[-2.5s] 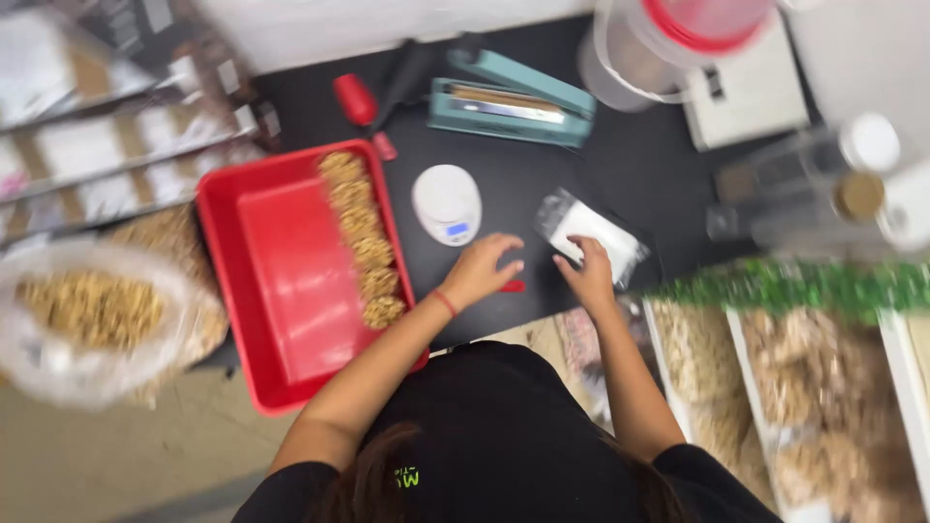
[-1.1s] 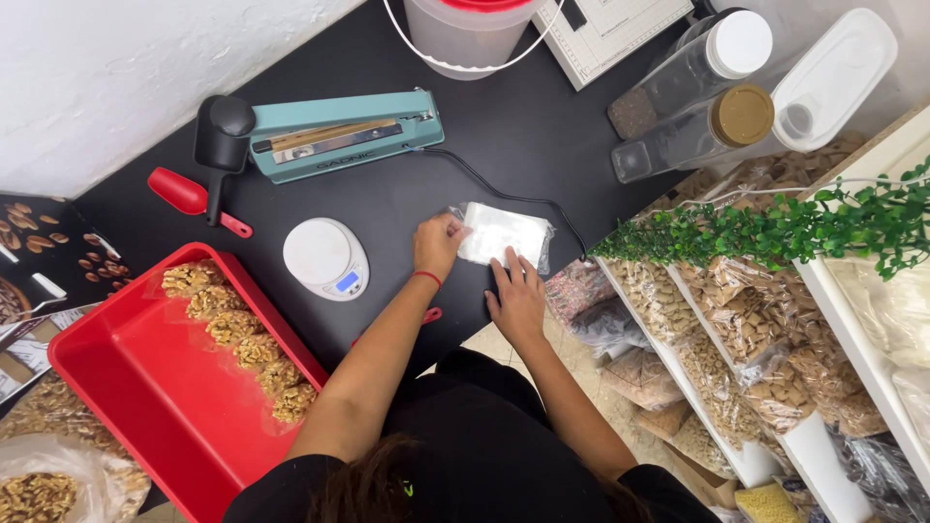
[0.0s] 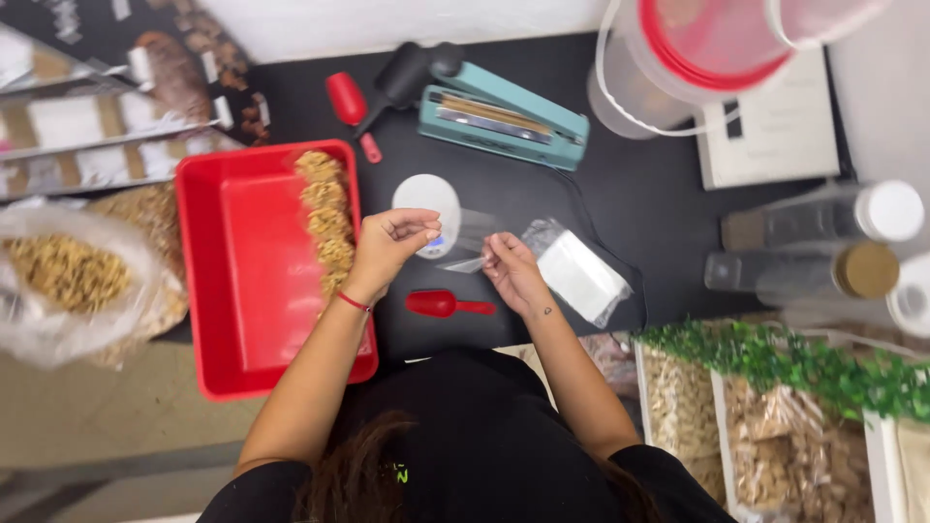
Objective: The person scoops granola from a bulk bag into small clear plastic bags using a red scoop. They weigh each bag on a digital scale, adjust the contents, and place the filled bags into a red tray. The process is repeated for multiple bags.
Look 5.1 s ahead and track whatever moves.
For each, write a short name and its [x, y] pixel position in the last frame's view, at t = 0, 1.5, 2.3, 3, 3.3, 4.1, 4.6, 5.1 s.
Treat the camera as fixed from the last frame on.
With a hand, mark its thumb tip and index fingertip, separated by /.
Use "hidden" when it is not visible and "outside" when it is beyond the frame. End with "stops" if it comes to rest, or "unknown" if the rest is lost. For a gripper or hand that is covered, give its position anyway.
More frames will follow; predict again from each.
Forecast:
small clear plastic bag: [465, 241] [421, 284] [423, 307] [420, 330] [422, 327] [424, 330] [432, 335] [426, 330]
left hand: [439, 235]/[438, 214] [413, 285]/[418, 280] [421, 308]/[426, 296] [421, 317]/[428, 293] [428, 319]/[426, 302] [429, 318]/[423, 309] [426, 317]/[425, 300] [417, 312]/[420, 286]
right hand: [494, 235]/[488, 238] [419, 292]/[423, 283] [426, 285]/[429, 286] [420, 294]/[427, 291] [418, 301]/[425, 298] [415, 301]/[424, 300] [423, 284]/[431, 285] [419, 287]/[427, 286]

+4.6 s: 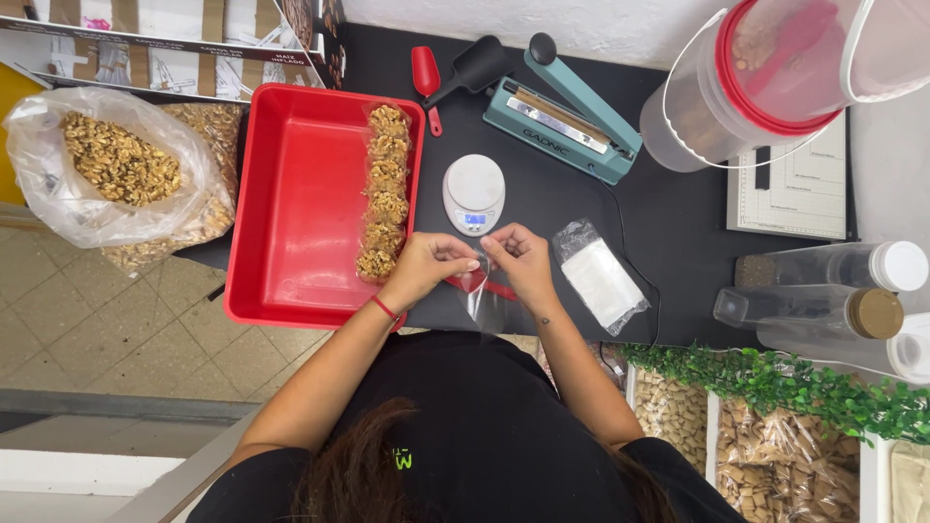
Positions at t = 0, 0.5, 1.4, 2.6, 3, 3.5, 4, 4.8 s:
small clear plastic bag: [478, 289] [473, 283] [470, 271] [466, 275] [466, 277] [471, 277] [471, 270] [452, 258]
left hand: [478, 269]/[478, 255] [469, 264]/[475, 241] [466, 267]/[463, 254] [463, 269]/[462, 259] [458, 267]/[465, 254] [463, 265]/[466, 254] [464, 269]/[460, 260] [444, 248]/[429, 239]
right hand: [481, 238]/[485, 242] [476, 240]/[482, 242] [478, 240]/[484, 242] [470, 246]/[476, 248] [476, 244]/[480, 247] [479, 241]/[483, 244] [477, 240]/[483, 240] [464, 251]/[462, 254]

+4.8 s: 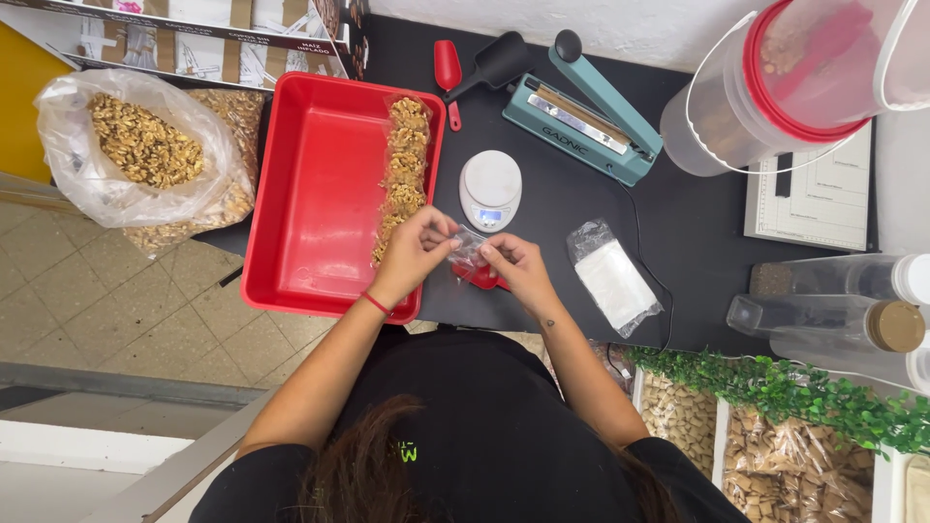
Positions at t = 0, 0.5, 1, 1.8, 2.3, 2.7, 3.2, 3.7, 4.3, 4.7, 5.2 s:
small clear plastic bag: [468, 253] [473, 242] [476, 252] [479, 267] [472, 258] [472, 288] [481, 279] [409, 274] [141, 224] [120, 213] [147, 247]
red plastic scoop: [478, 275] [478, 275] [478, 275] [478, 275] [478, 275] [478, 275] [478, 275] [479, 256] [124, 134] [102, 99] [127, 136]
left hand: [460, 242]/[446, 233] [447, 234]/[472, 226] [469, 265]/[493, 248] [472, 277]/[471, 258] [475, 273]/[478, 209] [474, 273]/[469, 264] [468, 295]/[461, 289] [398, 295]/[396, 289] [128, 213]/[136, 214] [102, 194]/[110, 193] [131, 233]/[140, 227]
right hand: [480, 246]/[478, 249] [489, 236]/[492, 216] [472, 281]/[478, 271] [473, 273]/[487, 272] [478, 289]/[490, 280] [484, 298]/[487, 290] [499, 281]/[503, 255] [507, 268]/[509, 264] [219, 172]/[203, 154] [183, 152]/[174, 124] [193, 153]/[194, 147]

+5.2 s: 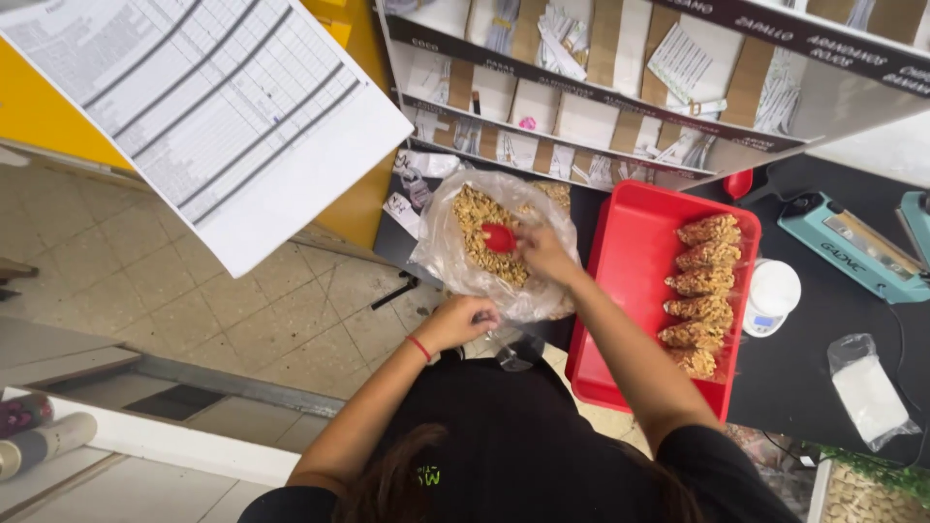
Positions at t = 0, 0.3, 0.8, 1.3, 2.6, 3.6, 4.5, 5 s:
small clear plastic bag: [510, 343] [511, 344] [500, 345] [476, 293] [512, 257] [462, 238] [458, 234] [483, 232]
red plastic scoop: [501, 238] [486, 237] [480, 230] [480, 221] [530, 243] [513, 251] [484, 221] [540, 254]
left hand: [496, 328]/[498, 321] [496, 326]/[497, 320] [489, 325]/[492, 321] [459, 268]/[463, 267] [502, 261]/[504, 263] [466, 228]/[470, 225] [459, 222]/[463, 219] [471, 237]/[479, 236]
right hand: [517, 243]/[508, 233] [495, 239]/[482, 240] [489, 232]/[486, 222] [496, 231]/[488, 221] [559, 251]/[555, 248] [529, 267]/[535, 267] [479, 233]/[484, 215] [561, 276]/[560, 251]

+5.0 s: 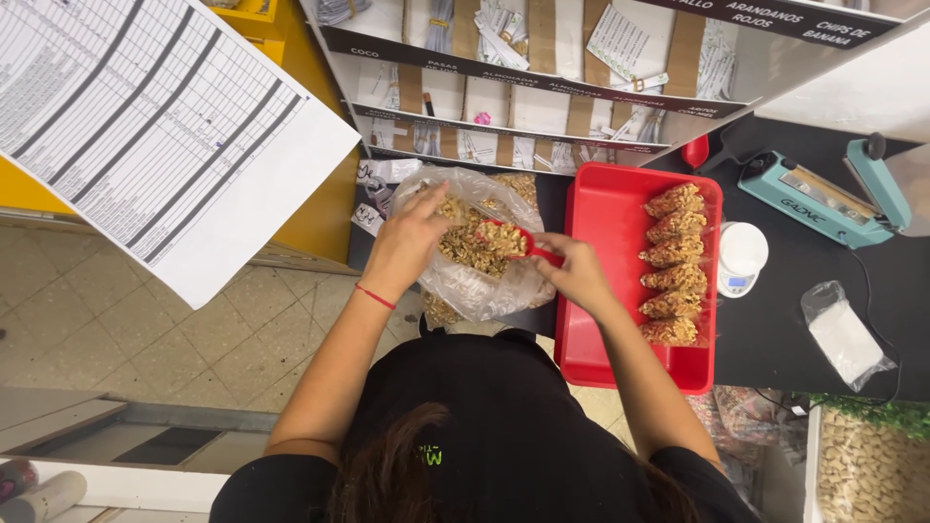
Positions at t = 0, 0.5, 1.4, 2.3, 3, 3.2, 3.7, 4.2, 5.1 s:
small clear plastic bag: [450, 227] [463, 232] [470, 232] [432, 227] [425, 219] [425, 215] [420, 214] [430, 217] [460, 231]
red plastic scoop: [510, 241] [519, 247] [479, 237] [488, 264] [447, 220] [458, 229] [430, 207] [474, 232] [472, 241]
left hand: [439, 234]/[448, 231] [450, 247]/[457, 243] [455, 249]/[458, 247] [432, 226]/[436, 221] [426, 219]/[429, 214] [427, 220]/[429, 215] [422, 219]/[426, 217] [431, 218]/[432, 216] [453, 248]/[459, 246]
right hand: [535, 261]/[531, 236] [546, 260]/[542, 239] [520, 226]/[512, 223] [510, 272]/[519, 272] [472, 242]/[473, 233] [481, 250]/[485, 237] [447, 231]/[448, 210] [496, 254]/[498, 231] [519, 221]/[513, 216]

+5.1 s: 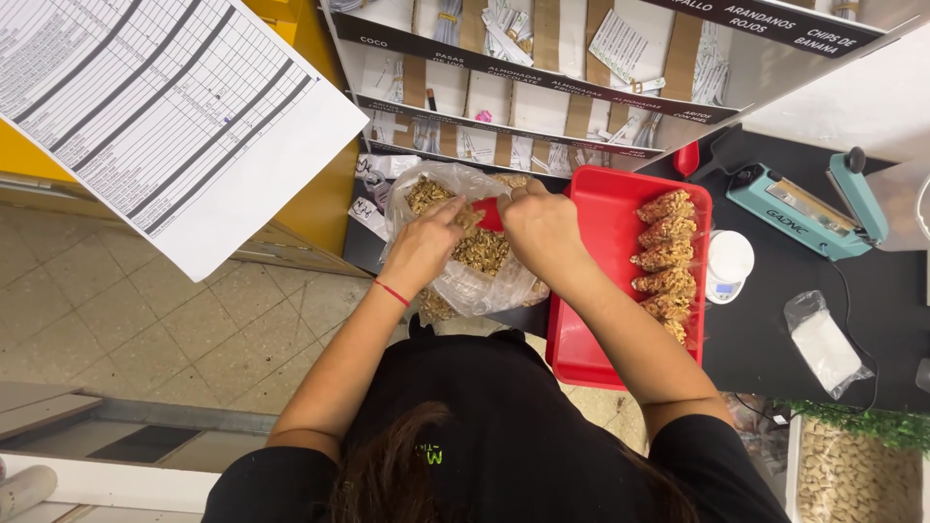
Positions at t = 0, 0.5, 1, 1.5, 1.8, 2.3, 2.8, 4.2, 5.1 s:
small clear plastic bag: [461, 225] [453, 215] [477, 212] [512, 206] [506, 211] [499, 198] [486, 207] [464, 223] [384, 225]
red plastic scoop: [487, 214] [488, 238] [490, 266] [490, 266] [490, 266] [490, 266] [490, 266] [490, 266] [447, 222]
left hand: [453, 242]/[458, 240] [450, 225]/[455, 219] [487, 224]/[494, 175] [471, 222]/[470, 220] [503, 249]/[488, 192] [486, 216]/[480, 187] [456, 199]/[466, 182] [444, 193]/[469, 198] [356, 213]/[377, 189]
right hand: [519, 217]/[513, 213] [507, 259]/[504, 237] [470, 240]/[476, 208] [504, 230]/[520, 195] [494, 236]/[514, 196] [490, 230]/[516, 195] [486, 242]/[516, 198] [484, 232]/[487, 225] [463, 241]/[472, 232]

